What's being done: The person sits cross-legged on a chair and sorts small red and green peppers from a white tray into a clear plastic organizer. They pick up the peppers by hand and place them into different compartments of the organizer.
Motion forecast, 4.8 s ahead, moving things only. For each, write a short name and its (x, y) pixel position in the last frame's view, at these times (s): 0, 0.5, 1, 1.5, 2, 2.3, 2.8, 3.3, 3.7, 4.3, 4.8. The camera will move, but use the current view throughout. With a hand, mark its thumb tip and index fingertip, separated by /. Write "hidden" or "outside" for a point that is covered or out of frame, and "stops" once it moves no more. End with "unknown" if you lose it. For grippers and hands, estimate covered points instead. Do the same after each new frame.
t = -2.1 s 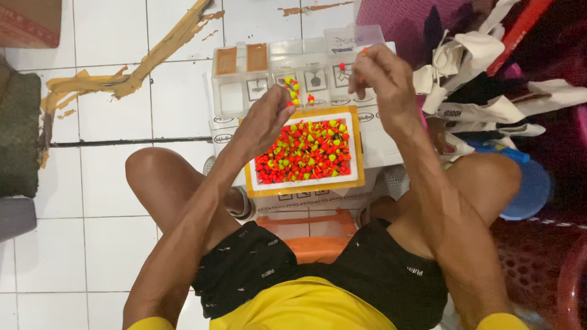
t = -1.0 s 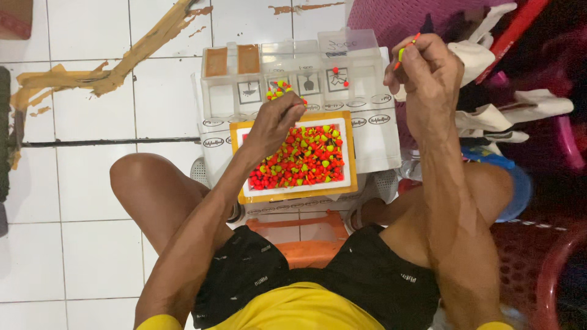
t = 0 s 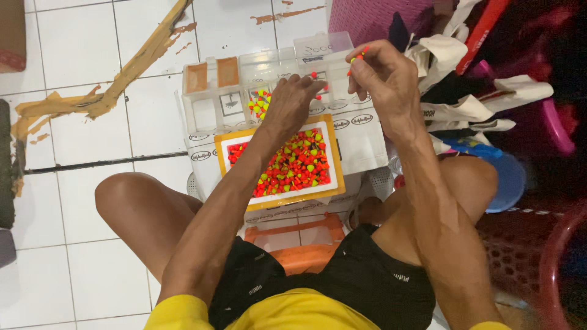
yellow-green pepper with red tips: (355, 60) (328, 100) (309, 114) (290, 113) (293, 99) (300, 97) (289, 99) (271, 96) hidden hidden hidden
left hand: (302, 95)/(324, 83) (252, 132)/(266, 127) (248, 124)/(259, 118) (251, 114)/(263, 110) (240, 109)/(249, 102) (238, 106)/(249, 101) (235, 105)/(245, 100) (236, 106)/(247, 100) (231, 114)/(240, 109) (235, 120)/(239, 120) (236, 121)/(240, 121)
right hand: (354, 62)/(350, 60) (330, 105)/(323, 92) (311, 112)/(304, 112) (286, 116)/(288, 109) (289, 105)/(290, 98) (297, 102)/(300, 96) (291, 101)/(287, 96) (271, 101)/(269, 91) (291, 97)/(283, 98) (283, 105)/(282, 102) (279, 94)/(274, 98)

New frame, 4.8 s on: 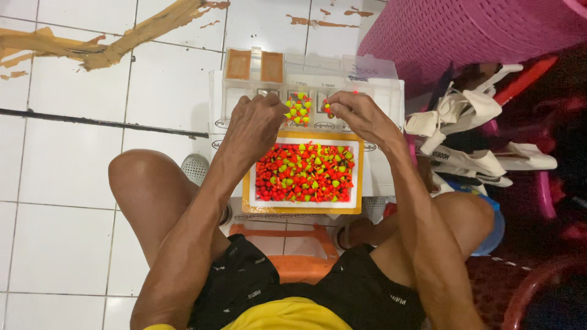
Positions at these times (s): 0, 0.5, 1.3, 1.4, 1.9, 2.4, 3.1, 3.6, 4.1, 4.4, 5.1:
small green and red pepper: hidden hidden hidden hidden hidden hidden (325, 133) (320, 125) (296, 94) (282, 83) (300, 96)
red and yellow-green pepper: hidden hidden hidden hidden hidden (329, 136) (342, 133) (346, 129) (334, 121) (326, 115) (308, 103)
left hand: (278, 119)/(282, 121) (278, 124)/(280, 126) (294, 144)/(306, 139) (294, 146)/(304, 141) (299, 149)/(307, 147) (313, 148)/(318, 144) (323, 136)/(333, 128) (316, 126)/(328, 121) (297, 102)/(300, 93) (284, 90)/(286, 82) (302, 103)/(304, 89)
right hand: (331, 104)/(322, 107) (339, 118)/(335, 116) (328, 154)/(330, 150) (338, 142)/(337, 136) (329, 147)/(322, 142) (335, 133)/(327, 131) (349, 128)/(335, 113) (346, 131)/(342, 123) (332, 119)/(333, 125) (319, 115)/(319, 126) (309, 111)/(300, 102)

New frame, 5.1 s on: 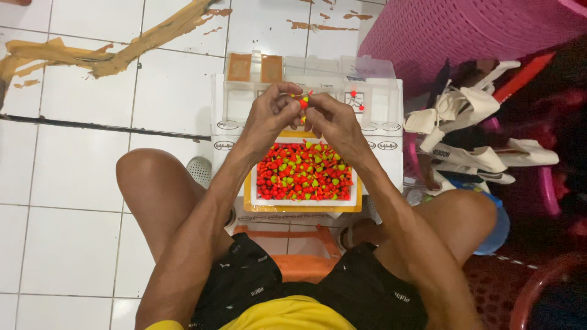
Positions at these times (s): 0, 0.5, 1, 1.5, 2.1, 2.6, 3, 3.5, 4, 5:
small green and red pepper: (296, 96) (308, 104) (299, 98) hidden hidden hidden hidden hidden hidden hidden
red and yellow-green pepper: (304, 103) (338, 98) (354, 100) (348, 109) (337, 102) (333, 105) (329, 110) (330, 101) (323, 115) (323, 115)
left hand: (299, 103)/(300, 89) (304, 103)/(304, 96) (291, 97)/(296, 93) (286, 95)/(291, 91) (305, 125)/(310, 123) (318, 169)/(320, 155) (318, 167)/(321, 157) (315, 170)/(325, 163) (324, 153)/(328, 141) (313, 128)/(313, 114)
right hand: (305, 110)/(297, 102) (335, 104)/(332, 93) (351, 106)/(348, 96) (340, 112)/(352, 122) (329, 105)/(340, 112) (328, 109)/(329, 104) (332, 104)/(335, 108) (334, 105)/(327, 95) (341, 125)/(331, 121) (338, 127)/(336, 118)

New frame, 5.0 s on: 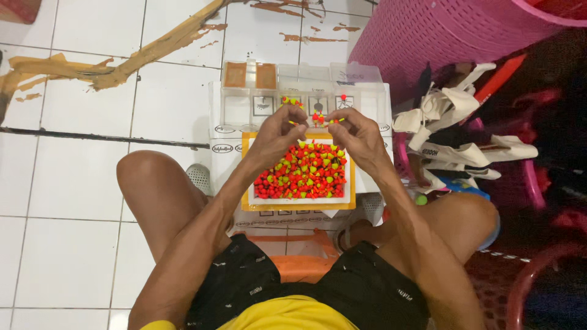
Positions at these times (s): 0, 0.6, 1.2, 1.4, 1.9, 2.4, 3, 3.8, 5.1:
yellow-green pepper: (335, 121) (353, 150) (344, 156) (340, 156) (340, 150) (341, 145) (342, 148) hidden hidden
left hand: (305, 127)/(305, 115) (335, 244)/(333, 242) (308, 247)/(306, 243) (311, 245)/(310, 245) stops
right hand: (329, 126)/(327, 118) (355, 157)/(352, 146) (341, 160)/(341, 155) (337, 160)/(335, 151) (340, 151)/(337, 155) (342, 145)/(340, 156) (347, 142)/(335, 154) (326, 139)/(327, 152) (327, 170)/(323, 164)

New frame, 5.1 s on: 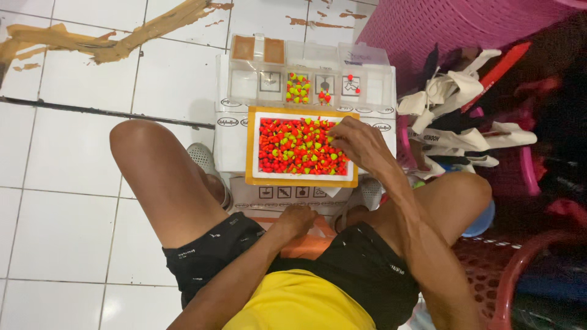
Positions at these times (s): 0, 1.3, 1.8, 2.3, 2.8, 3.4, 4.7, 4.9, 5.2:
red and yellow-green pepper: (331, 139) (348, 118) (363, 121) (362, 121) (362, 123) (361, 119) (357, 98) (352, 94) (346, 89)
right hand: (333, 144)/(329, 138) (355, 115)/(353, 110) (365, 121)/(354, 114) (357, 130)/(354, 114) (363, 123)/(353, 125) (357, 125)/(345, 120) (360, 92)/(352, 113) (344, 104)/(343, 106) (344, 98)/(345, 106)

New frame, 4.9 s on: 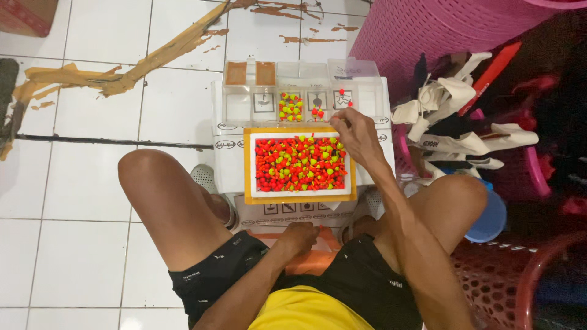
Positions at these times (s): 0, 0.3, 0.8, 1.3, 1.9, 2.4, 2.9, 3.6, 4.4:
red and yellow-green pepper: (337, 113) (331, 108) (320, 99) (320, 99) (320, 99) (320, 99) (320, 99) (320, 99) hidden
yellow-green pepper: hidden hidden hidden hidden (312, 141) (316, 148) (317, 139) (319, 128) (308, 110)
right hand: (332, 121)/(333, 122) (333, 114)/(336, 121) (333, 111)/(330, 103) (317, 144)/(298, 141) (314, 147)/(305, 137) (317, 152)/(310, 142) (313, 143)/(313, 137) (318, 121)/(320, 138) (306, 113)/(307, 108)

